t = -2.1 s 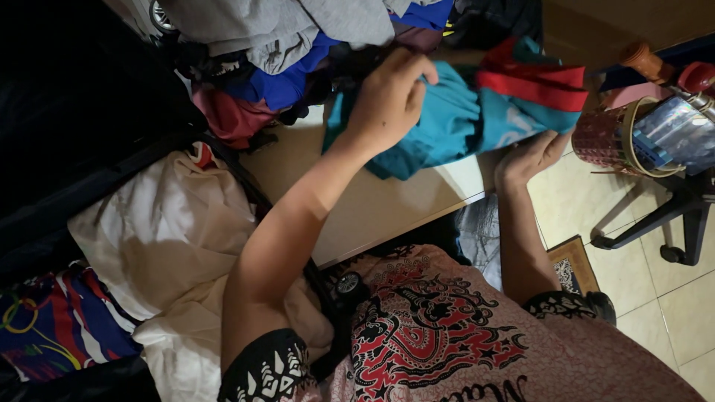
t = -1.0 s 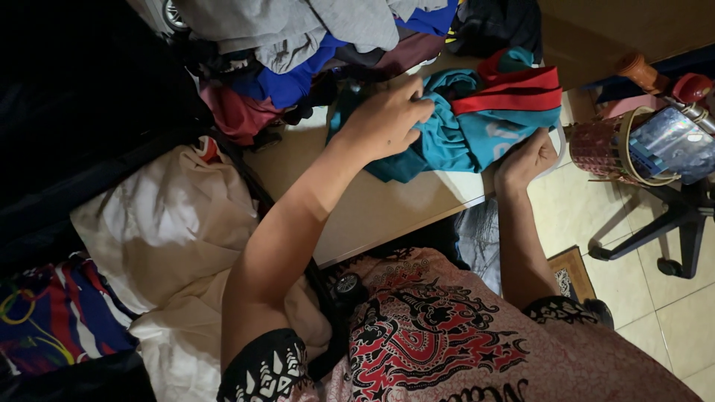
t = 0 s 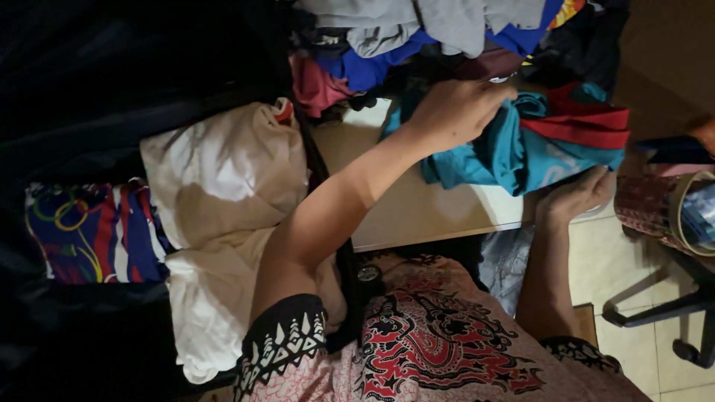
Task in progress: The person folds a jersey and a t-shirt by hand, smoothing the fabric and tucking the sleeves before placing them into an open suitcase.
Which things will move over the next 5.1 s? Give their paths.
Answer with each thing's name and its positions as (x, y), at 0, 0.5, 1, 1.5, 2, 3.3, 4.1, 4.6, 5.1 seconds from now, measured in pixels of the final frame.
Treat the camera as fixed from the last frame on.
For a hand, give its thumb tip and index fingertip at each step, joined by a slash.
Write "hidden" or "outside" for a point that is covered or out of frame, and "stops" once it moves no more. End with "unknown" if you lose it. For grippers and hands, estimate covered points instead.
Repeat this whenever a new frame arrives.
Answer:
teal jersey with red trim: (516, 140) (522, 130) (565, 124) (530, 139) (528, 144) (516, 145) (548, 141) (594, 152) (631, 161)
left hand: (492, 110)/(510, 95) (490, 71)/(475, 66) (482, 55)/(464, 71) (486, 63)/(488, 81) (487, 96)/(482, 115) (467, 104)/(500, 74) (481, 122)/(494, 75) (484, 190)/(521, 152) (498, 121)/(504, 122)
right hand: (604, 163)/(598, 144) (609, 157)/(595, 146) outside (507, 179)/(508, 175) (439, 188)/(472, 157) (472, 172)/(466, 166) (606, 169)/(610, 145) (675, 181)/(698, 149) outside

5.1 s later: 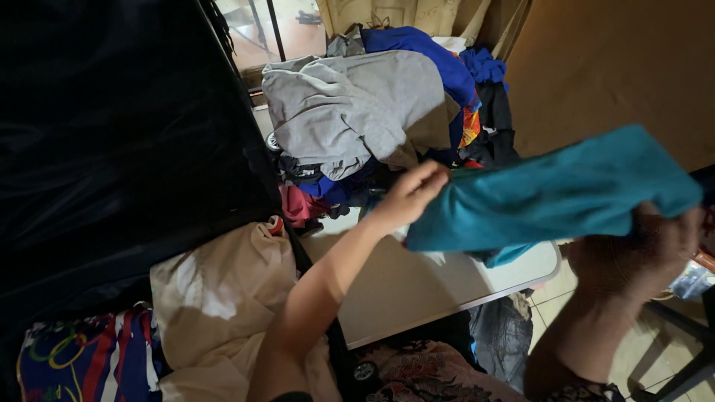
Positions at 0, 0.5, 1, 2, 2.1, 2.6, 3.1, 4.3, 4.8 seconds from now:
teal jersey with red trim: (542, 199) (491, 216) (473, 222) (481, 218) (484, 216) (508, 228) (502, 209) (424, 192) (428, 187)
left hand: (443, 184)/(449, 184) (441, 171)/(450, 170) (462, 197)/(471, 186) (409, 141)/(406, 127) (407, 130)/(392, 127) (379, 209)/(375, 156) (366, 112)/(350, 95) (399, 148)/(412, 121) (403, 147)/(412, 118)
right hand: (629, 214)/(645, 202) (569, 217)/(593, 209) (458, 216)/(474, 190) (585, 216)/(602, 197) (567, 224)/(608, 202) (691, 232)/(687, 198) (694, 211)/(687, 202) (470, 207)/(483, 183) (476, 191)/(486, 172)

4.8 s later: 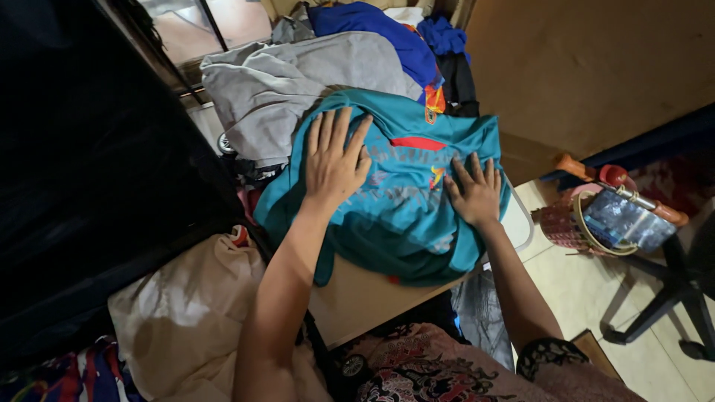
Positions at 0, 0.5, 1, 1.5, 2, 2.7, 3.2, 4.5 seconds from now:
teal jersey with red trim: (397, 184) (394, 185) (391, 190) (392, 179) (376, 181) (387, 162) (370, 159) (396, 167)
left hand: (362, 148)/(367, 117) (357, 142)/(362, 124) (351, 144)/(350, 135) (347, 140)/(334, 105) (339, 138)/(335, 103) (340, 135)/(337, 93) (342, 134)/(340, 103) (360, 151)/(362, 142)
right hand: (446, 181)/(455, 159) (451, 181)/(458, 162) (432, 245)/(432, 222) (436, 249)/(431, 238) (392, 197)/(394, 162) (412, 31)/(413, 26) (397, 140)/(408, 98) (476, 223)/(475, 228)

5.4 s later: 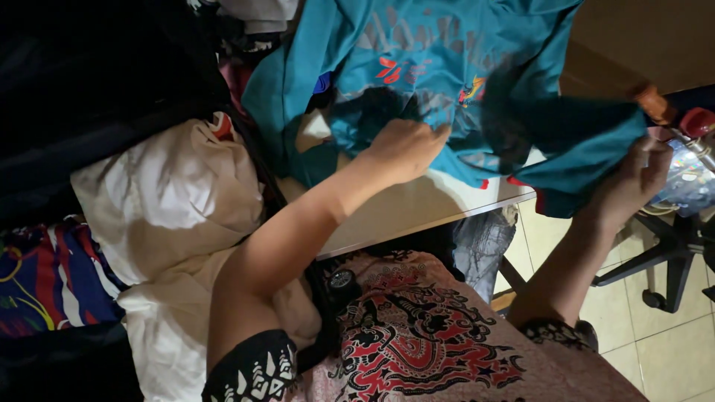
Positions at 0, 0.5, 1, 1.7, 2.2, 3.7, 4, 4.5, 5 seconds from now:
teal jersey with red trim: (430, 84) (429, 67) (436, 48) (456, 63) (435, 53) (430, 100) (424, 98) (427, 105) (439, 105)
left hand: (431, 151)/(438, 136) (452, 144)/(467, 97) (433, 121)/(467, 105) (413, 76)/(434, 59) (478, 151)/(498, 95) (361, 179)/(365, 187) (394, 224)/(349, 221) (371, 150)/(342, 147) (368, 100)/(336, 67)
right hand: (644, 140)/(648, 136) (462, 180)/(494, 161) (450, 155)/(465, 118) (604, 115)/(588, 132) (514, 136)/(508, 120) (545, 219)/(526, 200) (487, 222)/(487, 213) (443, 179)/(455, 185) (444, 171)/(454, 179)

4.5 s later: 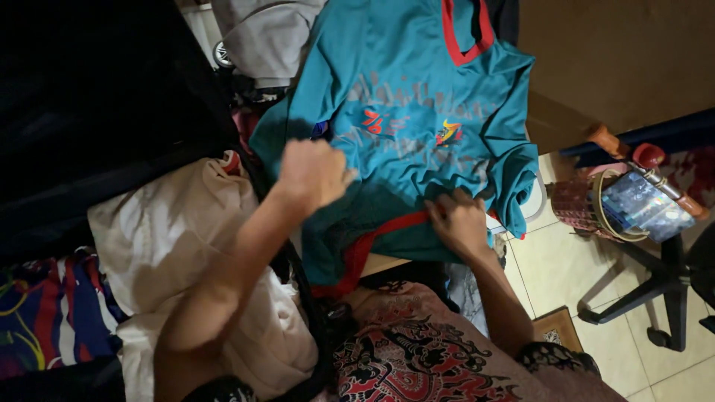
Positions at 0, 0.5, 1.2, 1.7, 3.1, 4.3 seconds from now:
teal jersey with red trim: (408, 140) (418, 139) (420, 140) (430, 135) (416, 126) (422, 145)
left hand: (359, 181)/(333, 180) (353, 137)/(323, 111) (299, 110)/(305, 91) (291, 99)/(286, 64) (280, 55)/(276, 34) (275, 70)/(290, 64)
right hand: (429, 206)/(441, 210) (430, 199)/(440, 205) (437, 197)/(448, 204) (441, 196)/(449, 199) (400, 144)/(415, 123) (413, 198)/(412, 187)

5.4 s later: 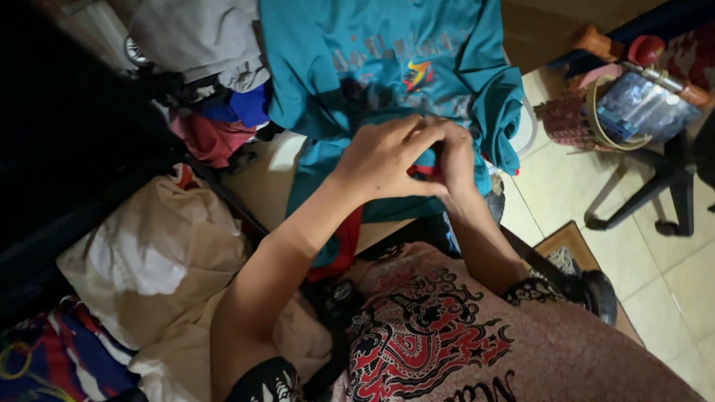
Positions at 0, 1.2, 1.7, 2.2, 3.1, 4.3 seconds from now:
teal jersey with red trim: (391, 95) (401, 94) (411, 94) (394, 84) (385, 98) (364, 87)
left hand: (441, 188)/(433, 133) (412, 113)/(419, 97) (391, 101)/(398, 86) (429, 177)/(404, 150) (390, 146)/(389, 136) (373, 129)/(391, 93)
right hand: (440, 124)/(426, 128) (497, 188)/(518, 170) (575, 119)/(597, 113) (428, 135)/(446, 105) (466, 158)/(477, 147) (414, 134)/(401, 107)

